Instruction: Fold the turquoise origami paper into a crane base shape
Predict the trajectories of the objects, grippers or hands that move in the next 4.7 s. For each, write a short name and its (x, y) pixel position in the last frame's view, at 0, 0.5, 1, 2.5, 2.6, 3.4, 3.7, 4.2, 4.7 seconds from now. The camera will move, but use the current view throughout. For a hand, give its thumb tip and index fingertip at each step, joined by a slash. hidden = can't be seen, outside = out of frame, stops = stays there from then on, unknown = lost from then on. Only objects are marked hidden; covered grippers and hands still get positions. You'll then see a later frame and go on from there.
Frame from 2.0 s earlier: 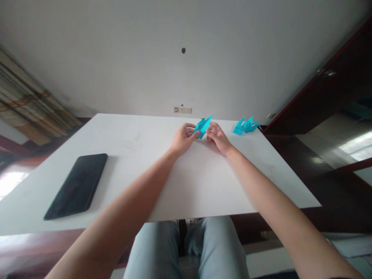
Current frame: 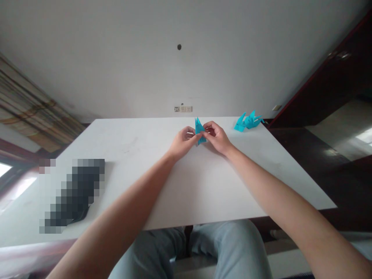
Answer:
turquoise origami paper: (199, 131) (199, 132) (199, 131) (188, 132) (186, 132) (199, 141) (202, 136) (197, 132) (199, 131)
left hand: (203, 133)/(196, 135) (196, 132)/(190, 129) (200, 128)/(193, 126) (183, 129)/(183, 125) (180, 127)/(179, 123) (202, 133)/(197, 134) (206, 137)/(200, 135) (199, 129)/(194, 133) (197, 130)/(197, 132)
right hand: (198, 132)/(203, 130) (199, 131)/(204, 125) (199, 129)/(202, 125) (194, 144)/(190, 141) (193, 147)/(189, 143) (200, 131)/(202, 133) (203, 127)/(204, 131) (202, 128)/(204, 133) (200, 133)/(206, 124)

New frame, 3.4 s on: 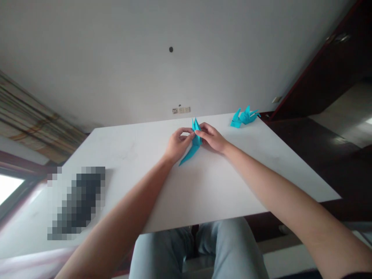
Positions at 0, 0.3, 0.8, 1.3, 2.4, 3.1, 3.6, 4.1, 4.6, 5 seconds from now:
turquoise origami paper: (195, 141) (197, 136) (192, 133) (194, 131) (187, 132) (190, 131) stops
left hand: (197, 133)/(193, 134) (201, 137)/(196, 135) (194, 129)/(189, 134) (192, 131)/(192, 132) (180, 120)/(178, 125) (191, 125)/(186, 128) (193, 129)/(186, 134) (192, 127)/(184, 133) (198, 137)/(186, 127) (189, 128)/(182, 126)
right hand: (194, 132)/(197, 132) (196, 127)/(200, 130) (196, 128)/(200, 132) (195, 133)/(200, 124) (196, 131)/(191, 139) (193, 133)/(196, 130) (191, 134)/(197, 135) (194, 131)/(199, 134) (195, 128)/(198, 125) (194, 131)/(198, 123)

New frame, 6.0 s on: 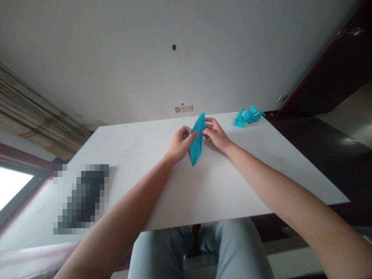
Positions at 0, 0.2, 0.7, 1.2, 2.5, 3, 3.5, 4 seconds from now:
left hand: (201, 132)/(191, 136) (200, 131)/(188, 136) (195, 126)/(184, 133) (195, 125)/(183, 132) (197, 128)/(185, 136) (195, 126)/(184, 135) (191, 128)/(188, 128) (194, 132)/(192, 130)
right hand: (200, 131)/(203, 122) (202, 132)/(202, 124) (198, 133)/(201, 132) (198, 134)/(204, 130) (199, 133)/(199, 130) (196, 131)/(199, 130) (199, 128)/(205, 128) (199, 130)/(204, 124)

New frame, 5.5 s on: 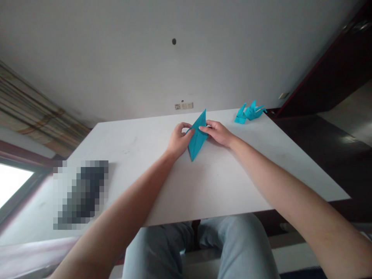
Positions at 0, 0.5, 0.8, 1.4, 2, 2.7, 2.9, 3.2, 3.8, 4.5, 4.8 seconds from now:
left hand: (193, 130)/(191, 129) (196, 132)/(193, 131) (196, 132)/(194, 132) (197, 133)/(195, 134) stops

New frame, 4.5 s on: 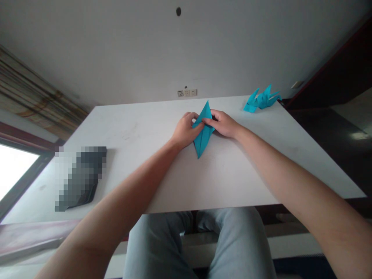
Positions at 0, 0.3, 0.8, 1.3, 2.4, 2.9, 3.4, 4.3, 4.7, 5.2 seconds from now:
turquoise origami paper: (203, 129) (203, 129) (203, 130) (204, 130) (205, 130) (205, 130) (203, 127) (201, 120) (201, 120) (203, 117)
left hand: (201, 123)/(200, 124) (201, 123)/(199, 123) (201, 124)/(199, 124) (201, 124)/(200, 124) (201, 125)/(200, 123) (202, 124)/(200, 122) (203, 122)/(198, 110) (196, 111)/(188, 106) (197, 111)/(189, 109) (202, 111)/(197, 117)
right hand: (199, 121)/(202, 122) (199, 120)/(203, 122) (199, 121)/(203, 122) (198, 121)/(203, 122) (198, 121)/(202, 122) (199, 120)/(202, 121) (202, 117)/(207, 101) (206, 113)/(209, 107) (204, 115)/(208, 108) (204, 112)/(205, 114)

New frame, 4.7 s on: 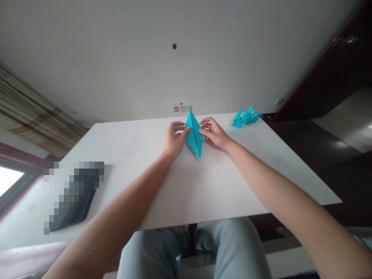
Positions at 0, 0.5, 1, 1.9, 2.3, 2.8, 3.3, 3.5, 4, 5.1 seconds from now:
turquoise origami paper: (194, 135) (196, 132) (195, 131) (199, 135) (195, 126) (196, 129) (196, 132) (196, 131) (193, 128) (196, 128)
left hand: (190, 127)/(183, 126) (195, 128)/(191, 132) (187, 128)/(191, 132) (195, 130)/(191, 131) (190, 123)/(186, 125) (201, 131)/(193, 131) (196, 127)/(192, 130) (196, 128)/(191, 130) (192, 126)/(183, 116) (208, 143)/(196, 123)
right hand: (197, 131)/(201, 125) (196, 129)/(198, 130) (197, 126)/(198, 130) (197, 128)/(201, 129) (197, 126)/(200, 127) (199, 126)/(202, 133) (194, 136)/(199, 135) (194, 136)/(199, 135) (195, 131)/(200, 133) (198, 126)/(200, 130)

